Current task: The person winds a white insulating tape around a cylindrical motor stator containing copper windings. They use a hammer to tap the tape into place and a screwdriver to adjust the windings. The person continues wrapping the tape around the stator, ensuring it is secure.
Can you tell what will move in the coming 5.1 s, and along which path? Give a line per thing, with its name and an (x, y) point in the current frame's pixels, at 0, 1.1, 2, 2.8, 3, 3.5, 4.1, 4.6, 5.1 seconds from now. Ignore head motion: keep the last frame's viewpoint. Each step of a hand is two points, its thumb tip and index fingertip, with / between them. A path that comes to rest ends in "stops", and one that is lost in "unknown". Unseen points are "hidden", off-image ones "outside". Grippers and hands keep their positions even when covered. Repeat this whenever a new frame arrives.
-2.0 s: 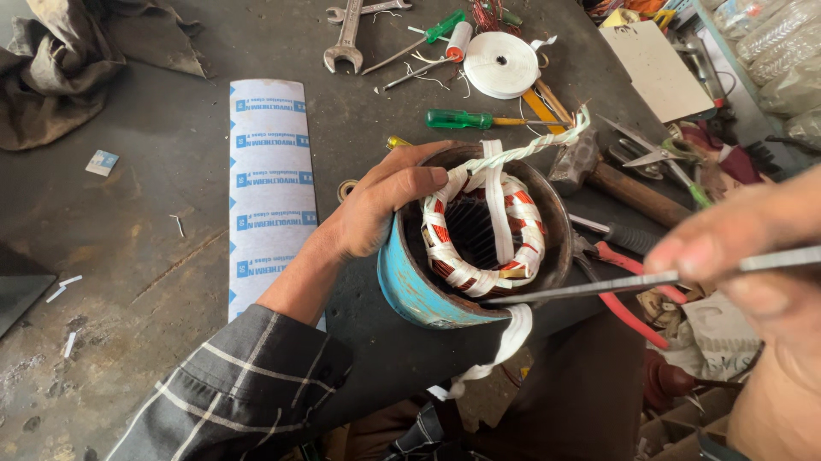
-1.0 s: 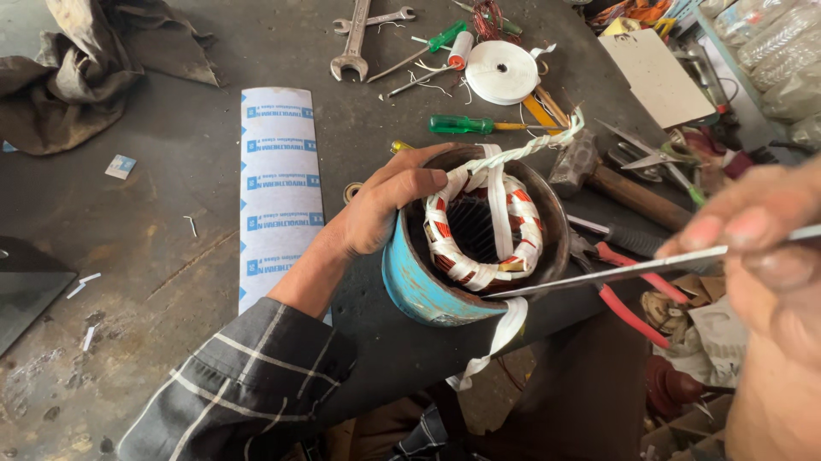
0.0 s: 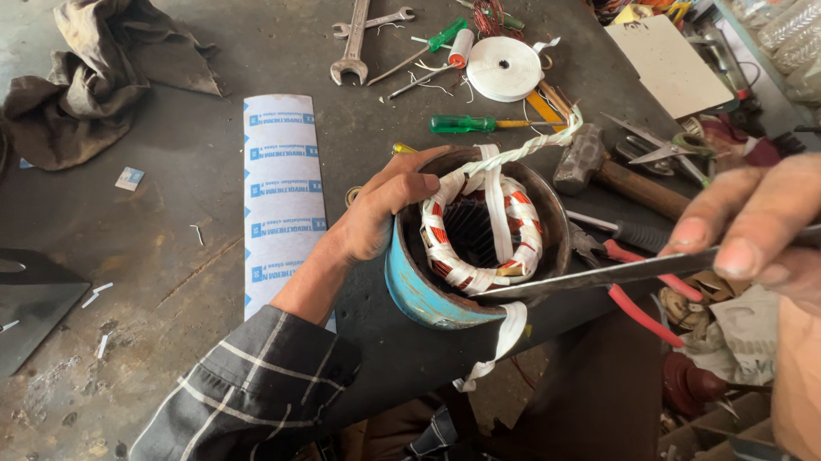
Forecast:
long flat metal file: (654, 266) (621, 355) (624, 347) (652, 327) (656, 318) (673, 317) (687, 277) (703, 208) (709, 147)
left hand: (425, 183)/(457, 151) (422, 204)/(471, 170) (421, 193)/(470, 169) (415, 182)/(450, 158) (418, 188)/(460, 163) (421, 182)/(465, 158) (425, 193)/(478, 171) (423, 188)/(464, 164) (433, 203)/(475, 163)
right hand: (756, 254)/(744, 263) (718, 396)/(713, 400) (661, 403)/(698, 420) (689, 348)/(708, 370) (690, 335)/(706, 349) (714, 333)/(699, 327) (746, 267)/(741, 265) (724, 190)/(693, 175) (661, 130)/(674, 136)

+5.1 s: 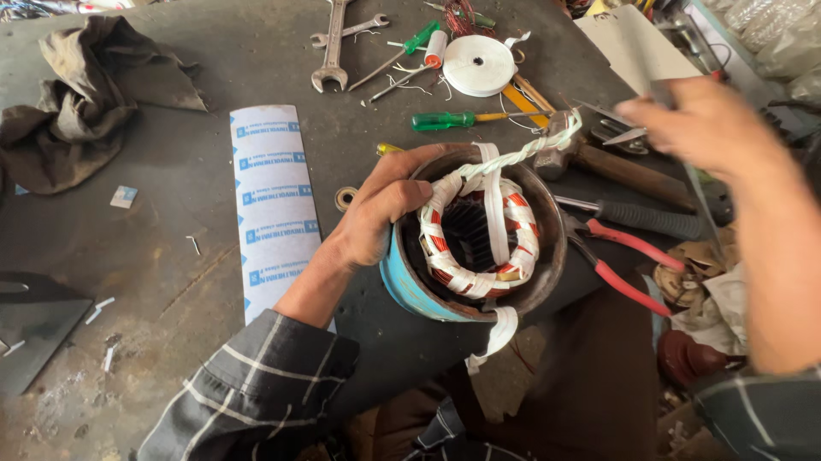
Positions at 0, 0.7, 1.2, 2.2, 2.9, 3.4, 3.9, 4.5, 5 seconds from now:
long flat metal file: (670, 122) (674, 169) stops
strip of white insulating tape: (498, 338) (498, 338) (577, 336) (562, 225) (577, 193) (661, 300) (719, 440) outside outside
thin copper wire needle: hidden hidden hidden hidden hidden hidden hidden (644, 354) (645, 372)
left hand: (415, 195)/(452, 155) (412, 186)/(424, 163) (400, 182)/(428, 153) (400, 173)/(427, 147) (496, 220)/(488, 102) (559, 303)/(620, 264) (624, 383)/(636, 309) (607, 359)/(590, 357) (596, 348)/(605, 309)
right hand: (626, 110)/(640, 115) (554, 328)/(532, 304) (615, 369)/(605, 334) (531, 246)/(523, 202) (518, 206)/(521, 151) (694, 284)/(689, 263) (723, 343)/(721, 334) (759, 406)/(717, 393) outside/(779, 325)

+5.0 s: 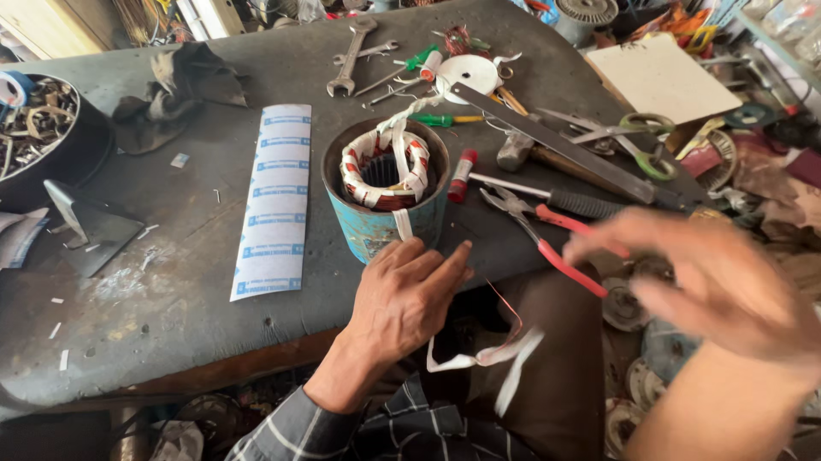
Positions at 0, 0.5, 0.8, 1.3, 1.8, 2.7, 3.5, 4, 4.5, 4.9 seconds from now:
blue motor stator with copper windings: (386, 188) (386, 188) (386, 188) (386, 188) (386, 188) (386, 188) (386, 188) (386, 188) (394, 193) (411, 218)
strip of white insulating tape: (472, 360) (485, 338) (506, 318) (496, 316) (499, 313) (474, 327) (469, 309) (477, 275) (477, 265) (464, 297)
thin copper wire needle: (500, 298) (468, 247) (466, 256) (470, 250) (467, 259) (467, 250) (470, 247) (479, 183) (460, 184) (442, 226)
left hand: (465, 277)/(469, 243) (460, 267)/(459, 246) (459, 270)/(448, 274) (468, 267)/(463, 249) (462, 278)/(451, 273) (461, 260)/(437, 276) (434, 255)/(440, 255) (328, 204)/(279, 151) (345, 190)/(339, 132) (354, 221)/(359, 156)
right hand: (609, 284)/(558, 238) (480, 253)/(484, 238) (480, 258)/(485, 245) (481, 258)/(484, 242) (478, 266)/(480, 250) (479, 249)/(484, 242) (495, 255)/(488, 239) (499, 187)/(501, 172) (473, 190)/(481, 163) (477, 223)/(475, 207)

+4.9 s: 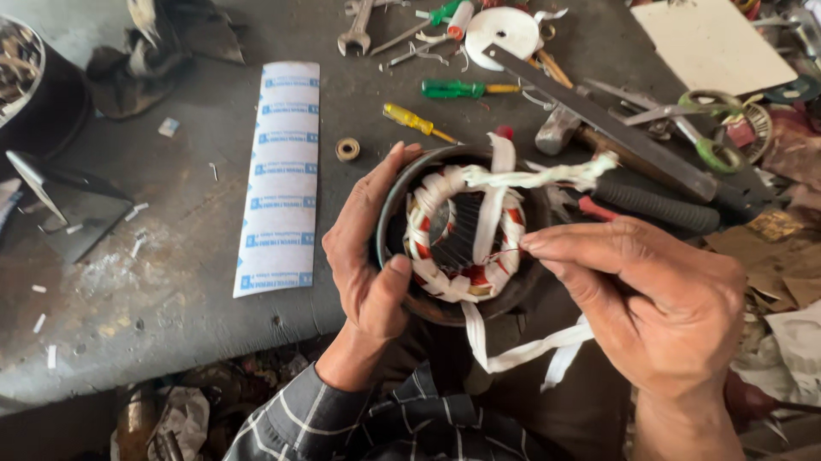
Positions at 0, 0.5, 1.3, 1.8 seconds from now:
strip of white insulating tape: (532, 348) (520, 367) (523, 377) (521, 382)
thin copper wire needle: (504, 252) (497, 286) hidden hidden
left hand: (402, 252)/(401, 153) (434, 305)/(436, 198) (445, 319)/(448, 212) (444, 318)/(447, 212)
right hand: (551, 253)/(554, 235) (530, 285)/(523, 269) (533, 301)/(533, 284) (539, 306)/(542, 290)

